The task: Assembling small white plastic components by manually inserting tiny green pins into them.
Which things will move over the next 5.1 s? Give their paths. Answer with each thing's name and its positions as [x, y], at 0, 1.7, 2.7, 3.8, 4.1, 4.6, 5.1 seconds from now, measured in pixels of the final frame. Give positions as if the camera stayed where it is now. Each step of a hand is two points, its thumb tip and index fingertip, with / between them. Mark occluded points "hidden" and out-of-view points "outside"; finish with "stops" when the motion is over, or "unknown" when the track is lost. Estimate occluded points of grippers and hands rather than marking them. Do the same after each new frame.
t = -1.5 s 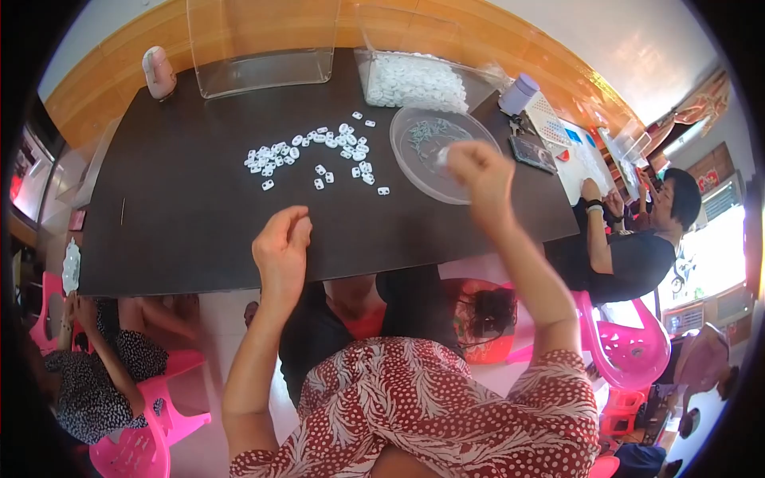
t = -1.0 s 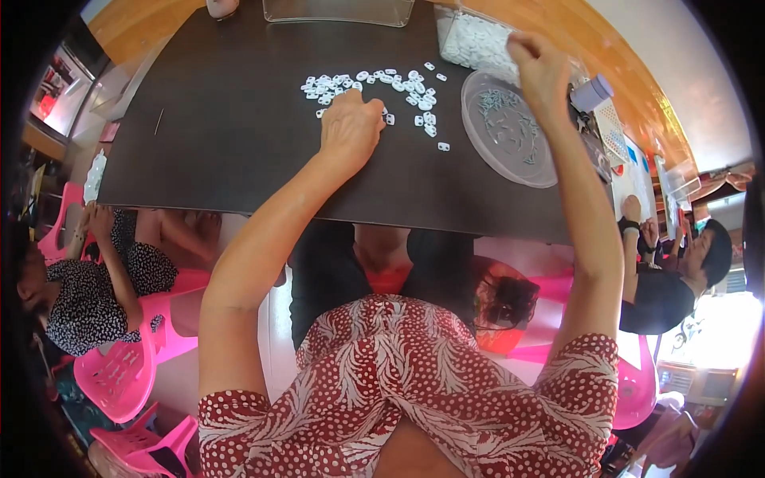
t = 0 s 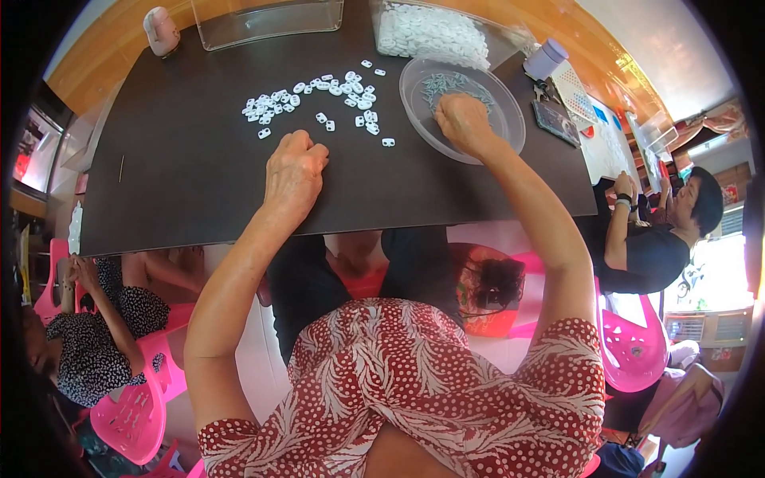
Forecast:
flat white two-hole plastic insert: hidden [319, 196] [315, 207] hidden hidden [303, 216] [298, 205]
left hand: [320, 159]/[323, 154] [310, 204]/[300, 191] [299, 214]/[299, 210] [297, 220]/[299, 218] [293, 220]/[295, 220] [281, 235]/[277, 228] [276, 229]/[269, 223]
right hand: [439, 113]/[446, 114] [314, 194]/[312, 185] [312, 212]/[311, 196] [313, 218]/[311, 216] [313, 220]/[311, 220] [295, 223]/[299, 225] [289, 215]/[292, 223]

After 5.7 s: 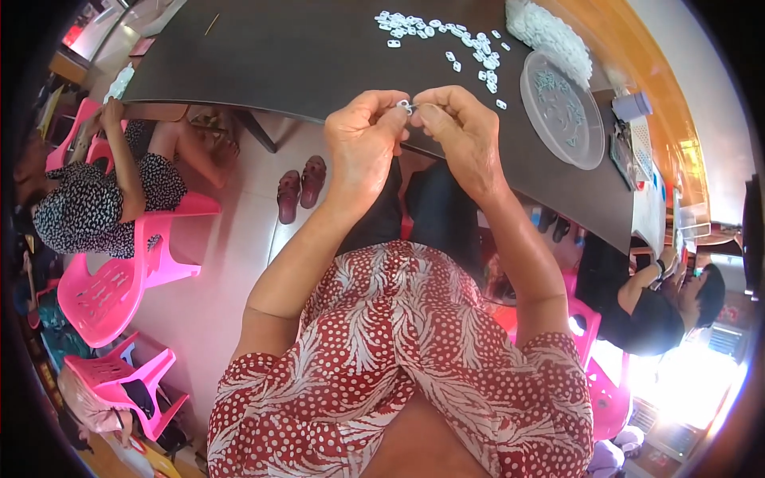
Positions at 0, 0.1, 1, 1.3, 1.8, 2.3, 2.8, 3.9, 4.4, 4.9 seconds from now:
flat white two-hole plastic insert: [404, 106] [408, 107] [417, 103] [417, 86] [413, 96] [415, 95] [412, 96] [409, 89] [416, 102] [415, 106]
tiny green pin: [412, 108] [416, 109] [424, 90] [427, 84] [423, 94] [425, 94] [422, 94] [418, 86] [424, 98] [421, 102]
white oval plastic shell: hidden hidden hidden hidden hidden [459, 53] [457, 54] [442, 94] [442, 96] [429, 98]
left hand: [405, 110]/[410, 97] [409, 109]/[411, 99] [420, 107]/[426, 98] [416, 86]/[420, 79] [413, 96]/[417, 87] [415, 96]/[419, 88] [414, 97]/[416, 88] [410, 90]/[413, 81] [417, 102]/[419, 90] [417, 107]/[420, 97]
right hand: [428, 110]/[423, 106] [429, 110]/[424, 108] [432, 106]/[430, 109] [492, 86]/[490, 81] [490, 56]/[489, 51] [474, 49]/[472, 45] [469, 49]/[472, 48] [454, 94]/[454, 83] [449, 95]/[446, 90] [440, 94]/[436, 88]

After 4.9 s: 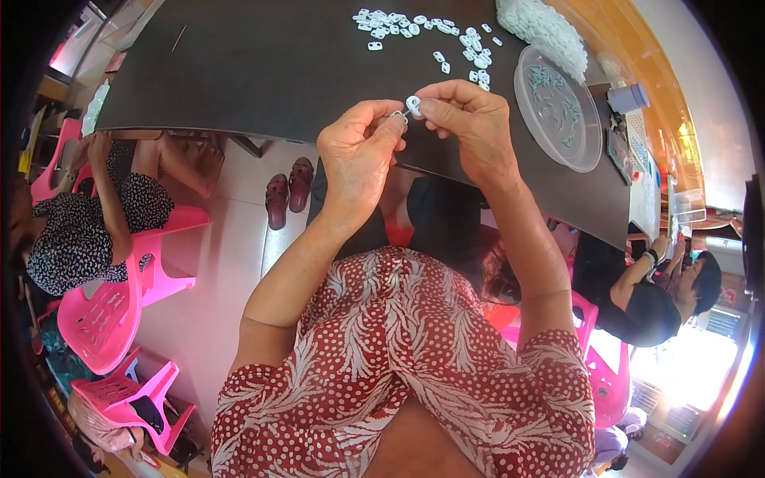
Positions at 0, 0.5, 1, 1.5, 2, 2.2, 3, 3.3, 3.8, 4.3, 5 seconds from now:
flat white two-hole plastic insert: [398, 117] [392, 115] [396, 116] [397, 117] [391, 124] [389, 125] [398, 125] [396, 123] [397, 127] [398, 127] [515, 98]
white oval plastic shell: [414, 106] [404, 109] [398, 110] [396, 106] [392, 113] [390, 113] [396, 116] [394, 117] [396, 122] [397, 125] [514, 96]
left hand: [401, 119]/[404, 107] [396, 120]/[400, 106] [394, 112]/[396, 98] [388, 109]/[391, 95] [377, 111]/[386, 100] [371, 112]/[383, 100] [379, 118]/[389, 106] [376, 119]/[385, 110] [376, 124]/[385, 116] [381, 128]/[390, 124] [426, 117]/[429, 106]
right hand: [425, 103]/[421, 96] [414, 106]/[411, 98] [409, 115]/[403, 105] [402, 128]/[403, 106] [394, 134]/[401, 108] [389, 137]/[399, 106] [398, 132]/[407, 110] [392, 130]/[405, 110] [387, 132]/[403, 117] [394, 128]/[406, 119] [528, 103]/[528, 96]

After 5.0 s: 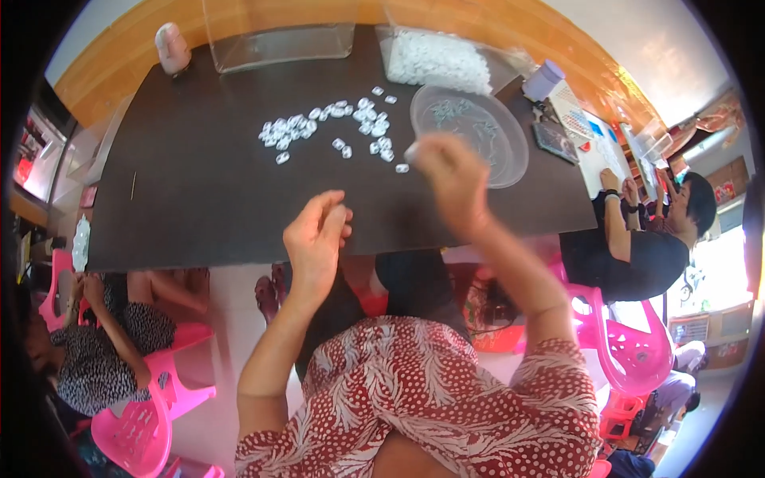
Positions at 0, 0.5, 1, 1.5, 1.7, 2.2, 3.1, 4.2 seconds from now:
left hand: [341, 206]/[343, 194] [337, 142]/[350, 138] [329, 150]/[325, 141] [340, 202]/[331, 201] [342, 202]/[333, 203] [342, 202]/[333, 203] stops
right hand: [425, 154]/[424, 146] [489, 13]/[493, 5] [475, 128]/[472, 122] [467, 139]/[463, 133] [466, 143]/[464, 139] [465, 134]/[465, 132] [454, 145]/[457, 145] [449, 137]/[452, 136]

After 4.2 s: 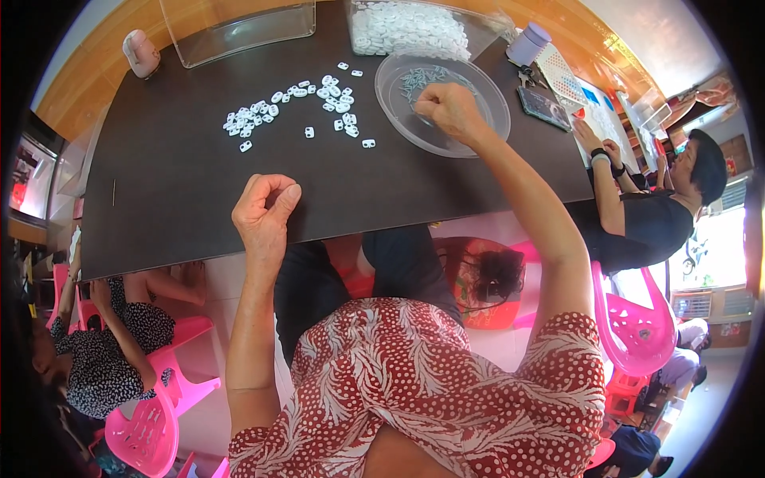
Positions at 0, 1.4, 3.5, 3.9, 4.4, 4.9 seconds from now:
flat white two-hole plastic insert: hidden [302, 208] [283, 193] stops
tiny green pin: hidden [309, 207] [291, 190] stops
left hand: [297, 186]/[291, 188] [300, 208]/[302, 203] [282, 197]/[283, 190] [277, 186]/[282, 182] stops
right hand: [421, 108]/[424, 107] [318, 204]/[314, 191] [314, 168]/[313, 168] [345, 101]/[343, 98] [335, 110]/[337, 105] [328, 103]/[330, 105]

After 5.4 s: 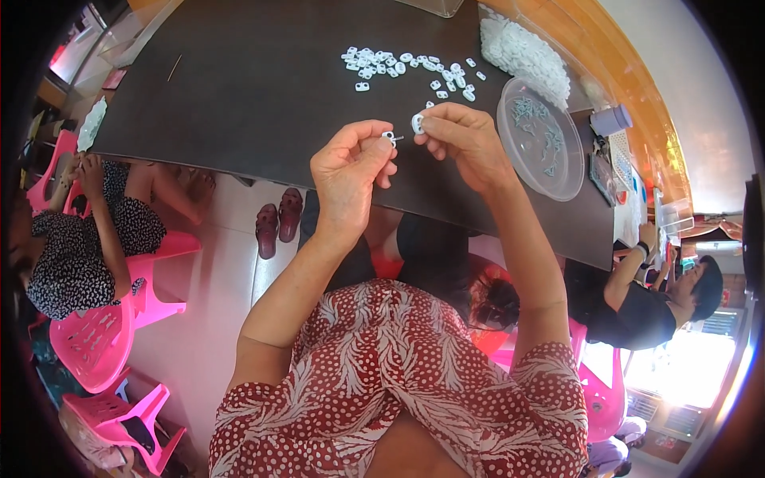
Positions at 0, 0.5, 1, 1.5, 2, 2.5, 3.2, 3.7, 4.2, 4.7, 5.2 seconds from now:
flat white two-hole plastic insert: [388, 139] [385, 147] [383, 151] [384, 153] [384, 153] [387, 155] [393, 164] [388, 168] [390, 169] [394, 166] [443, 143]
tiny green pin: [399, 139] [394, 145] [391, 148] [391, 152] hidden hidden hidden hidden hidden hidden hidden
white oval plastic shell: [417, 123] [405, 139] [400, 141] [396, 145] [392, 148] [388, 150] [392, 154] [388, 160] [389, 165] [395, 163] [444, 140]
left hand: [386, 138]/[388, 127] [386, 152]/[388, 136] [385, 156]/[387, 142] [387, 156]/[389, 144] [387, 156]/[388, 143] [383, 152]/[387, 140] [382, 157]/[386, 138] [376, 159]/[382, 145] [377, 168]/[382, 156] [382, 161]/[389, 161] [406, 153]/[407, 135]
right hand: [428, 121]/[419, 122] [417, 138]/[406, 131] [410, 141]/[403, 133] [405, 145]/[398, 138] [404, 149]/[396, 144] [396, 157]/[391, 149] [395, 175]/[395, 152] [393, 177]/[396, 154] [386, 176]/[399, 158] [394, 173]/[405, 159] [454, 145]/[457, 137]

